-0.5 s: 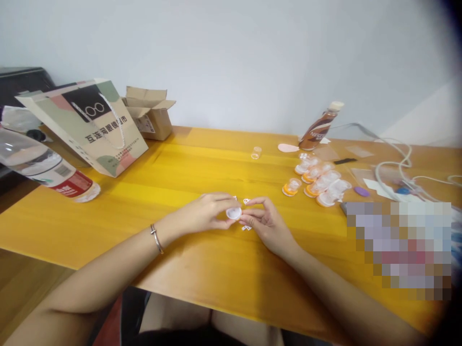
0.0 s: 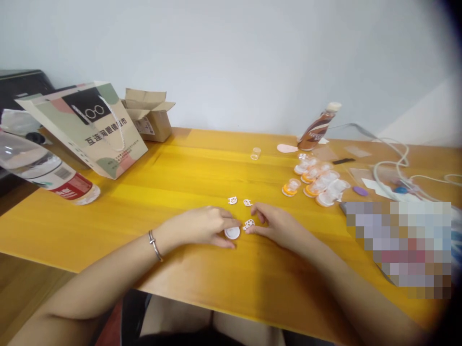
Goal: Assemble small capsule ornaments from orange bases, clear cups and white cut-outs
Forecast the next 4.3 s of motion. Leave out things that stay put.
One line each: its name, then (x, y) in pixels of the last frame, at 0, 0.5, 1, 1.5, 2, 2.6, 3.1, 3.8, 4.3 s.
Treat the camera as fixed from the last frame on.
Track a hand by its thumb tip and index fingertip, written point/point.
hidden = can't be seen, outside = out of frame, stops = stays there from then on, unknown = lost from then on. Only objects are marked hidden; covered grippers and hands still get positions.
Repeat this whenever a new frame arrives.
small white printed cut-out: (249, 224) (250, 208) (253, 204) (251, 209) (245, 207) (242, 209) (242, 209) (240, 210) (258, 197)
small white printed cut-out: (232, 200) hidden hidden hidden (237, 205) (241, 207) (241, 207) (239, 209) hidden
left hand: (234, 241)/(239, 231) (232, 204)/(237, 202) (225, 199)/(234, 198) (224, 197)/(232, 191) (238, 207)/(240, 203) (240, 208)/(245, 204) (241, 210)/(243, 203) (241, 208)/(241, 207) (242, 207)/(249, 194)
right hand: (247, 228)/(253, 220) (250, 209)/(251, 212) (253, 204)/(254, 205) (250, 205)/(247, 202) (246, 210)/(244, 204) (245, 213)/(240, 207) (242, 215)/(240, 208) (242, 215)/(245, 212) (258, 201)/(262, 193)

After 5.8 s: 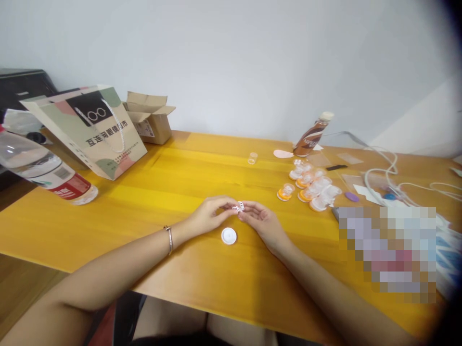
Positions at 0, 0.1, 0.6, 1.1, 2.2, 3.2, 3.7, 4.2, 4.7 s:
round orange base with white top: (229, 235) (229, 235) (229, 235) (229, 235) (229, 235) (232, 230) (232, 230) (232, 227) (241, 224)
small white printed cut-out: (240, 207) (239, 209) (238, 209) (239, 209) (238, 210) (230, 223) (231, 225) (232, 221) (237, 219)
left hand: (237, 211)/(241, 207) (238, 213)/(242, 208) (237, 211)/(243, 208) (237, 212)/(244, 208) (239, 212)/(239, 210) (233, 229)/(232, 227) (233, 232)/(230, 231) (232, 226)/(232, 222) (249, 171)/(250, 154)
right hand: (239, 215)/(240, 205) (238, 216)/(239, 206) (238, 216)/(238, 208) (239, 215)/(240, 208) (239, 214)/(240, 211) (231, 236)/(233, 227) (231, 235)/(234, 227) (232, 232)/(231, 223) (239, 233)/(236, 218)

